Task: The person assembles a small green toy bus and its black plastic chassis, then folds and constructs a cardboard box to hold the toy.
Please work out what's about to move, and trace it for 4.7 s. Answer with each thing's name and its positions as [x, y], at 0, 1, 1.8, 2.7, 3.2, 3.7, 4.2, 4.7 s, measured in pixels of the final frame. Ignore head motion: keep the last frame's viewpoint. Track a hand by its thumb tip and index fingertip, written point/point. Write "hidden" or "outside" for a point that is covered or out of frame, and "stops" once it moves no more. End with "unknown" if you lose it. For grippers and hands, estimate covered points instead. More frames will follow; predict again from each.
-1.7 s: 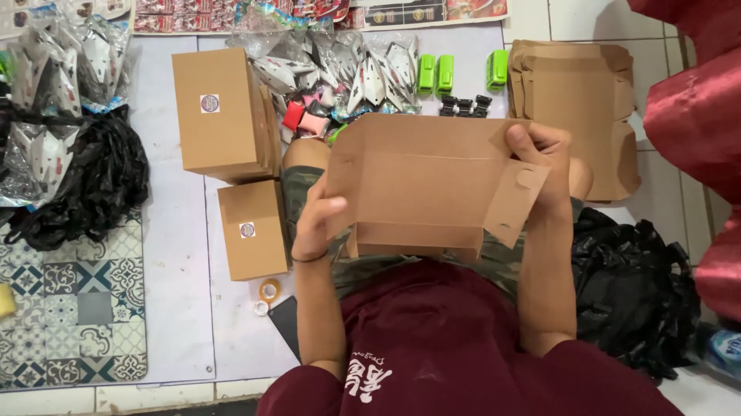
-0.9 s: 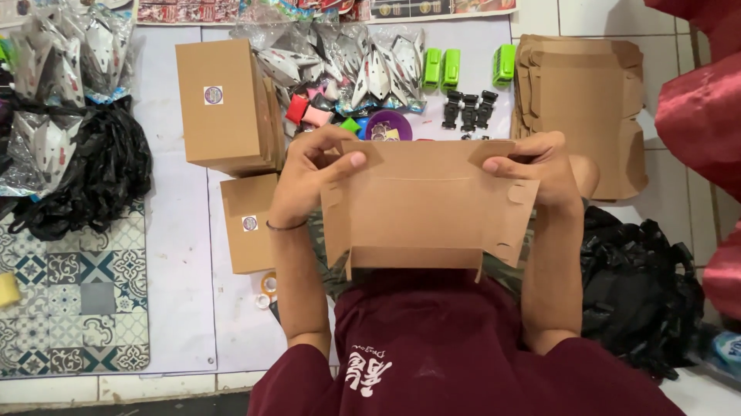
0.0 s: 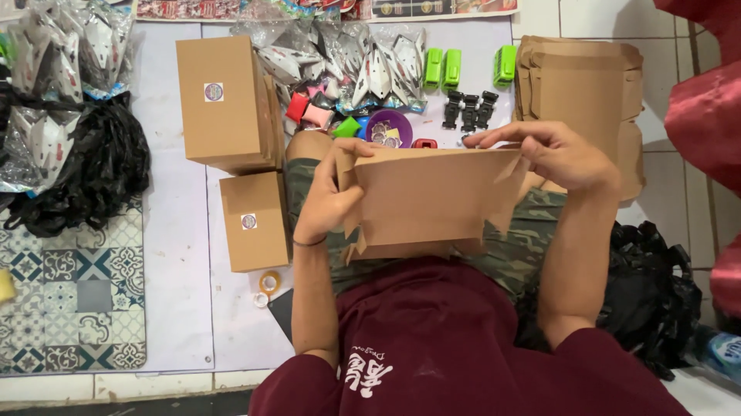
brown folding cardboard box: [426, 196] [394, 178] [400, 178] [398, 181] [395, 182] [387, 184] [396, 173] [392, 172]
left hand: [355, 193]/[366, 157] [472, 172]/[446, 152] [460, 162]/[456, 151] [463, 171]/[455, 161] [456, 169]/[453, 164] [443, 173]/[435, 156] [447, 157]/[446, 165] [435, 142]/[434, 148]
right hand: [522, 146]/[487, 149] [484, 159]/[486, 157] [470, 156]/[469, 157] [467, 168]/[466, 159] [468, 173]/[474, 169] [447, 187]/[457, 174] [453, 171]/[454, 151] [455, 170]/[445, 138]

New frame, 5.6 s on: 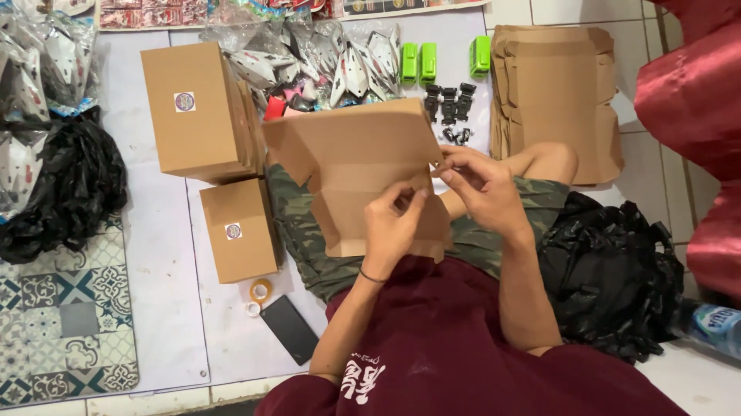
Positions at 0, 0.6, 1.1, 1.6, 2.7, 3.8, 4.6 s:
brown folding cardboard box: [365, 171] [366, 174] [366, 175] [368, 176] [367, 184] [414, 128] [428, 152]
left hand: [426, 195]/[418, 190] [415, 178]/[413, 161] [415, 172]/[409, 157] [416, 172]/[411, 157] [406, 176]/[404, 160] [417, 201]/[410, 193] [382, 191]/[361, 149]
right hand: [441, 174]/[442, 173] [425, 168]/[431, 171] [420, 168]/[424, 172] [416, 169]/[419, 171] [412, 180]/[414, 173] [463, 182]/[457, 156] [451, 196]/[492, 128]

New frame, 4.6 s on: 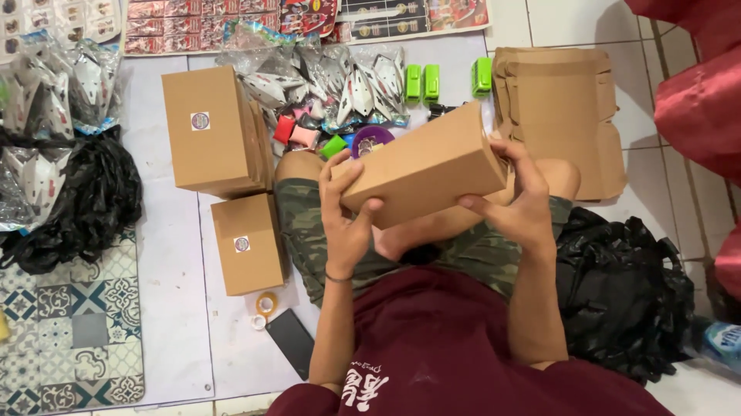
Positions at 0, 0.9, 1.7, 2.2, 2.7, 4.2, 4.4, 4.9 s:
brown folding cardboard box: [426, 165] [432, 189] [412, 178] [416, 190] [418, 186] [407, 218] [404, 188] [375, 176]
left hand: [381, 202]/[361, 162] [406, 207]/[409, 180] [416, 228]/[399, 184] [399, 212]/[409, 200] [402, 216]/[412, 204] [415, 213]/[401, 211] [381, 193]/[374, 205] [443, 246]/[435, 250]
right hand: [449, 207]/[488, 142] [435, 215]/[456, 166] [425, 216]/[432, 219] [421, 207]/[427, 213] [419, 207]/[425, 214] [413, 210]/[424, 190] [461, 176]/[469, 167] [417, 209]/[437, 177]

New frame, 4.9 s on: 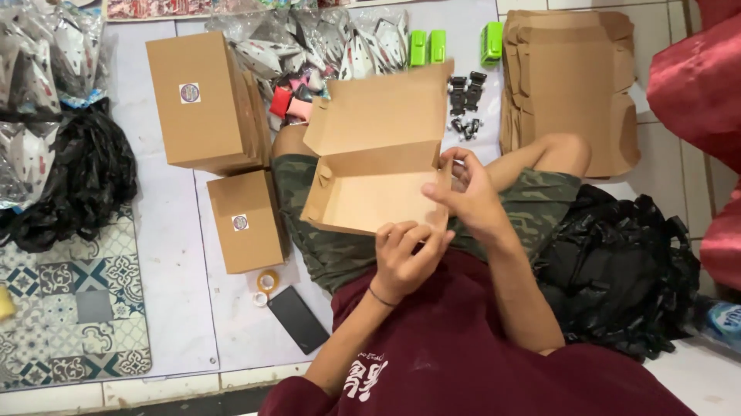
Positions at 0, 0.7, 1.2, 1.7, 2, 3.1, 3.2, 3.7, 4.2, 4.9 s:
brown folding cardboard box: [380, 156] [367, 168] [369, 173] [368, 177] [366, 183] [362, 185] [362, 183] [362, 195] [366, 200] [360, 217]
left hand: [450, 230]/[442, 234] [407, 176]/[405, 170] [422, 188]/[416, 177] [425, 190]/[420, 184] [429, 193]/[421, 186] [428, 194]/[419, 187] [430, 193]/[419, 184] [421, 195]/[415, 191] [416, 192]/[413, 189] [413, 197]/[408, 193]
right hand: [424, 190]/[445, 156] [431, 179]/[444, 174] [427, 179]/[428, 176] [428, 182]/[429, 183] [428, 181]/[431, 185] [429, 180]/[439, 189] [430, 181]/[439, 191] [423, 187]/[432, 193] [423, 185]/[431, 192] [416, 196]/[425, 199]

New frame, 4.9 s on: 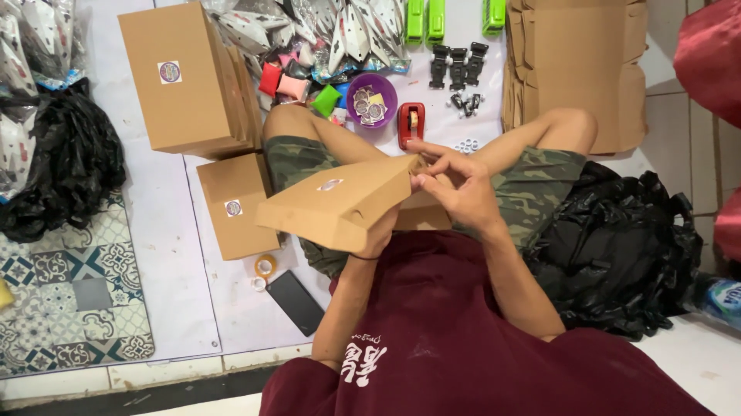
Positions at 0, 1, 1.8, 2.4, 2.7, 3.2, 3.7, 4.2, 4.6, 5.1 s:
brown folding cardboard box: [353, 200] [359, 198] [399, 192] [400, 194] [405, 190] [400, 188] [400, 189] [397, 189] [394, 185] [400, 183]
left hand: [409, 177]/[404, 173] [417, 177]/[398, 169] [401, 191]/[378, 156] [383, 160]/[388, 151] [399, 167]/[401, 140] [407, 172]/[401, 151] [403, 171]/[394, 151] [397, 170]/[386, 147] [400, 170]/[392, 149] [415, 175]/[384, 147]
right hand: [412, 178]/[421, 181] [405, 181]/[418, 150] [411, 165]/[412, 157] [419, 165]/[420, 161] [424, 157]/[428, 157] [416, 165]/[420, 163] [411, 167]/[416, 165] [411, 170]/[414, 164] [402, 169]/[405, 166] [402, 171]/[419, 143]

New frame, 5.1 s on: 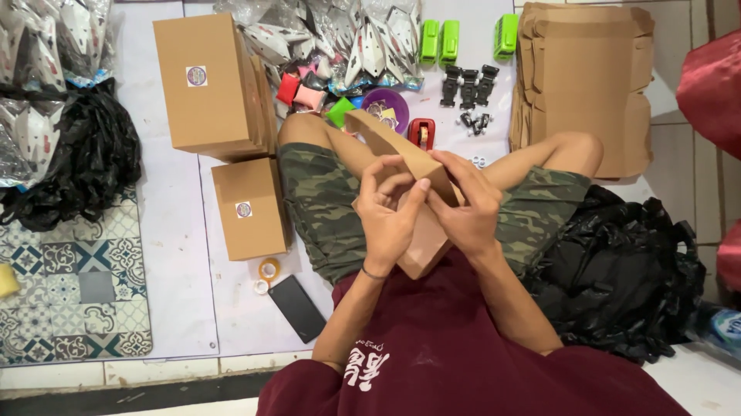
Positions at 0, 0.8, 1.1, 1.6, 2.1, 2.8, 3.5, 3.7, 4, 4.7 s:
brown folding cardboard box: [413, 191] [407, 146] [410, 152] [407, 150] [435, 149] [429, 154] [428, 157] [429, 160] [435, 162] [421, 159]
left hand: [427, 184]/[400, 156] [442, 200]/[443, 184] [432, 167]/[431, 160] [432, 169]/[429, 163] [425, 197]/[436, 200] [437, 196]/[444, 195] [442, 195]/[448, 201] [453, 198]/[460, 201] [462, 201]/[470, 202] [459, 205]/[468, 211]
right hand: [416, 179]/[434, 153] [443, 172]/[450, 160] [446, 180]/[453, 169] [444, 182]/[453, 170] [478, 150]/[486, 136] [460, 193]/[468, 186] [477, 185]/[472, 192] [478, 189]/[476, 198] [473, 194]/[476, 198] [472, 207]/[478, 212]

